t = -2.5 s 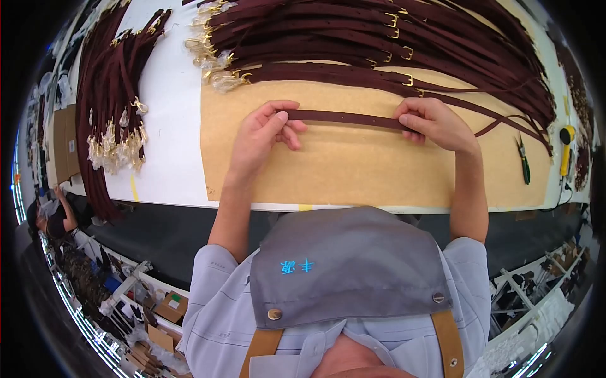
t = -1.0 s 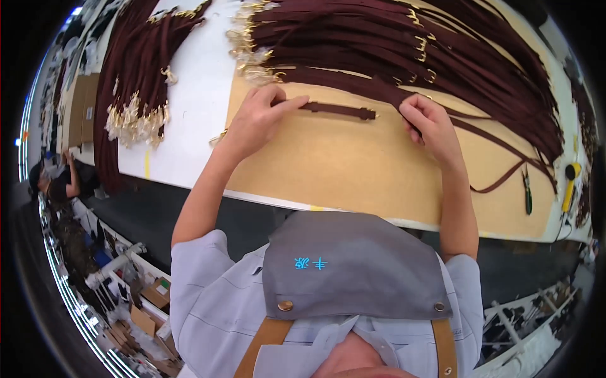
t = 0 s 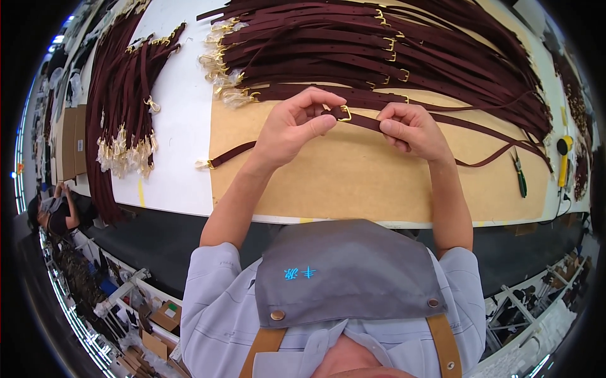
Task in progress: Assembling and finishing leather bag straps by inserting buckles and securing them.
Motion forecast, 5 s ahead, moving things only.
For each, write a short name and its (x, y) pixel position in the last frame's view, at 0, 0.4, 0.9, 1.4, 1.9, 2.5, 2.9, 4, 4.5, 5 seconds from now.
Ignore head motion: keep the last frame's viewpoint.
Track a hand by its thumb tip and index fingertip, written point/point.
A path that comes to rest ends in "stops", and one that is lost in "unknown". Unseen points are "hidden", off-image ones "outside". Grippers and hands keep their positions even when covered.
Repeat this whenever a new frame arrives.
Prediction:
long burgundy leather strap with holes: (464, 163) (458, 159) (439, 158) (443, 119) (436, 124) (439, 124) (439, 122) (433, 123) stops
short burgundy strap with gold buckle and clasp: (276, 135) (276, 139) (270, 148) (330, 125) (333, 127) (330, 128) (330, 128) (324, 129) stops
left hand: (334, 122)/(342, 103) (328, 134)/(334, 109) (342, 146)/(347, 124) (402, 121)/(391, 110) (415, 123)/(400, 125) (414, 125)/(399, 132) (411, 124)/(398, 130) stops
right hand: (380, 123)/(381, 131) (375, 130)/(375, 135) (361, 132)/(356, 138) (510, 105)/(478, 94) (446, 117)/(434, 111) (459, 121)/(452, 114) (465, 121)/(457, 113) (461, 122)/(458, 116) (451, 119)/(447, 115) (443, 116)/(442, 112)

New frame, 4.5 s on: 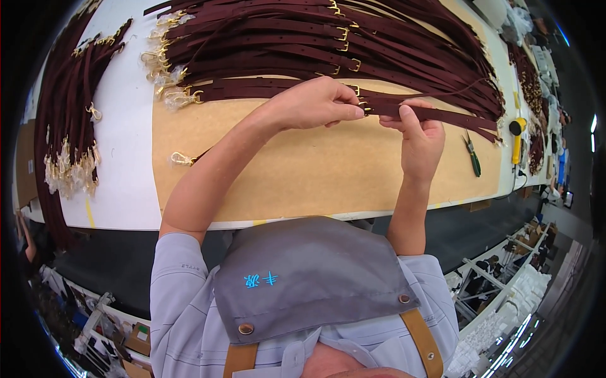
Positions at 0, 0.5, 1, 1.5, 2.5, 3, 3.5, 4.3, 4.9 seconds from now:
long burgundy leather strap with holes: (383, 110) (382, 111) (370, 105) (377, 126) (381, 138) (367, 126) (368, 126) (370, 132) (368, 121)
short burgundy strap with gold buckle and clasp: (270, 123) (270, 123) (259, 125) (271, 129) (276, 150) (265, 147) (270, 138) (266, 142) (265, 139)
left hand: (360, 115)/(350, 120) (360, 115)/(349, 120) (350, 111)/(339, 117) (343, 134)/(350, 133) (335, 140)/(338, 146) (338, 129)/(344, 128) (336, 120)/(340, 116) (331, 122)/(336, 119) (330, 117)/(335, 114)
right hand: (405, 106)/(401, 102) (397, 104)/(395, 100) (387, 101)/(387, 97) (371, 127)/(375, 121) (371, 131)/(378, 128) (369, 126)/(372, 127) (369, 121)/(371, 120) (360, 121)/(364, 122) (355, 120)/(361, 119)

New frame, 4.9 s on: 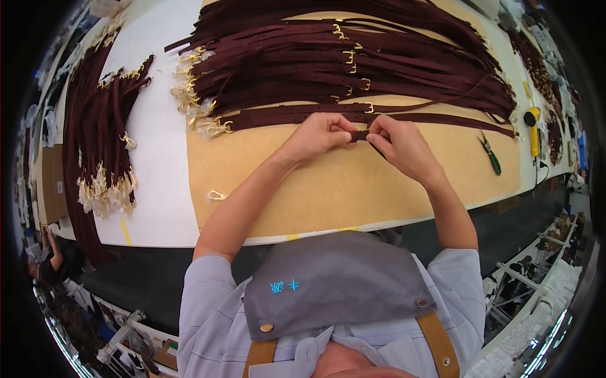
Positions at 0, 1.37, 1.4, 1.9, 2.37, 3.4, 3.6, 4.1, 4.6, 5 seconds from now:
long burgundy leather strap with holes: (383, 135) (380, 139) (380, 139) (376, 155) (377, 158) (378, 162) (378, 162) (378, 161) (373, 155) (370, 150)
short burgundy strap with gold buckle and clasp: (292, 162) (288, 163) (288, 163) (287, 167) (289, 169) (279, 165) (289, 164) (289, 166) (288, 172) (285, 168)
left hand: (349, 136)/(353, 133) (349, 142)/(355, 137) (349, 142)/(354, 137) (347, 144)/(355, 139) (349, 150)/(355, 145) (348, 143)/(353, 141) (349, 148)/(354, 145) (351, 152)/(354, 145) (349, 149)/(351, 147) (344, 145)/(352, 144)
right hand: (371, 135)/(377, 135) (367, 138)/(371, 137) (366, 138)/(371, 136) (364, 138)/(367, 138) (364, 143)/(370, 144) (364, 152)/(364, 144) (363, 154)/(361, 148) (368, 144)/(370, 141) (361, 146)/(363, 144) (360, 143)/(361, 141)

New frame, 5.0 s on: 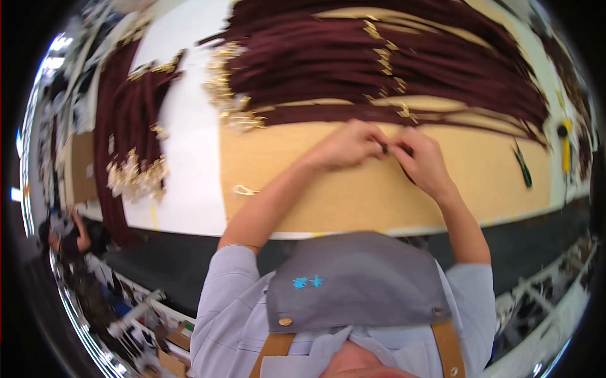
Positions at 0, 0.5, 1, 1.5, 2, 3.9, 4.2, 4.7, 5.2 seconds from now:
long burgundy leather strap with holes: (405, 157) (412, 148) (407, 143) (416, 148) (412, 122) (432, 135) (453, 145) (452, 145) (445, 143)
short burgundy strap with gold buckle and clasp: (320, 167) (334, 153) (330, 152) (333, 159) (324, 148) (340, 139) (357, 143) (351, 141) (346, 144)
green-handled pliers: (522, 163) (522, 163) (522, 163) (522, 163) (522, 163) (522, 163) (520, 170) (514, 194) (519, 195)
left hand: (380, 149)/(388, 149) (391, 148)/(395, 149) (390, 151)/(392, 147) (393, 158)/(396, 155) (367, 144)/(361, 129) (377, 135)/(382, 135) (368, 153)/(368, 144) (357, 152)/(360, 149) (348, 150)/(349, 152)
right hand: (396, 149)/(397, 147) (406, 145)/(410, 146) (402, 141)/(407, 142) (404, 145)/(412, 146) (393, 134)/(384, 135) (418, 140)/(418, 133) (507, 171)/(519, 167) (509, 191)/(513, 196) (514, 182)/(506, 183)

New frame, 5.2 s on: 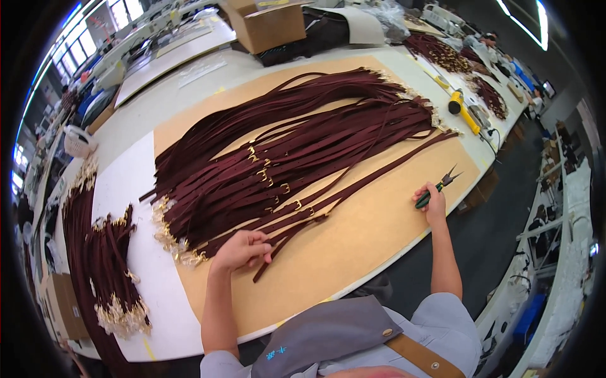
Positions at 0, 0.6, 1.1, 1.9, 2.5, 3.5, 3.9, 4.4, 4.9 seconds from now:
long burgundy leather strap with holes: (339, 201) (309, 202) (311, 204) (323, 199) (328, 198) (305, 209) (306, 211) (309, 211) (305, 202)
short burgundy strap with gold buckle and clasp: (265, 243) (265, 235) (267, 239) (270, 230) (273, 228) (259, 243) stops
green-handled pliers: (437, 188) (318, 201) (308, 204) (315, 201) (345, 192) (391, 183) stops
left hand: (268, 247)/(270, 248) (278, 225)/(288, 223) (281, 228)/(292, 225) (285, 217)/(288, 210) (284, 221)/(286, 215) (273, 230)/(275, 225) (276, 231)/(277, 228) (277, 232)/(280, 229) (279, 232)/(282, 228)
right hand: (427, 183)/(422, 189) (346, 187)/(331, 165) (335, 180)/(317, 162) (331, 192)/(333, 184) (364, 189)/(359, 180) (291, 228)/(299, 226) (292, 221)/(298, 220) stops

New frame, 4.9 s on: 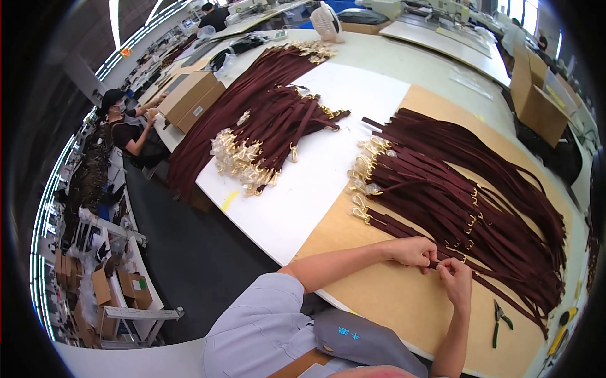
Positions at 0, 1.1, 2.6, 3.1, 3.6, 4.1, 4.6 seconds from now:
long burgundy leather strap with holes: (461, 268) (460, 273) (465, 276) (464, 276) (474, 280) stops
short burgundy strap with gold buckle and clasp: (406, 255) (426, 248) (434, 252) (429, 252) (422, 247) (427, 243) (427, 243)
green-handled pliers: (499, 319) (499, 319) (499, 319) (499, 319) (500, 314) (514, 330) (514, 330)
left hand: (426, 264)/(429, 264) (427, 261)/(431, 252) (428, 259)/(439, 243) (423, 258)/(427, 247) (399, 240)/(410, 232) (394, 231)/(397, 218) (410, 253)/(416, 247)
right hand: (440, 269)/(440, 269) (462, 256)/(462, 259) (473, 256)/(470, 267) (467, 256)/(466, 266) (495, 312)/(504, 309) (492, 315)/(503, 311) (501, 244)/(502, 246)

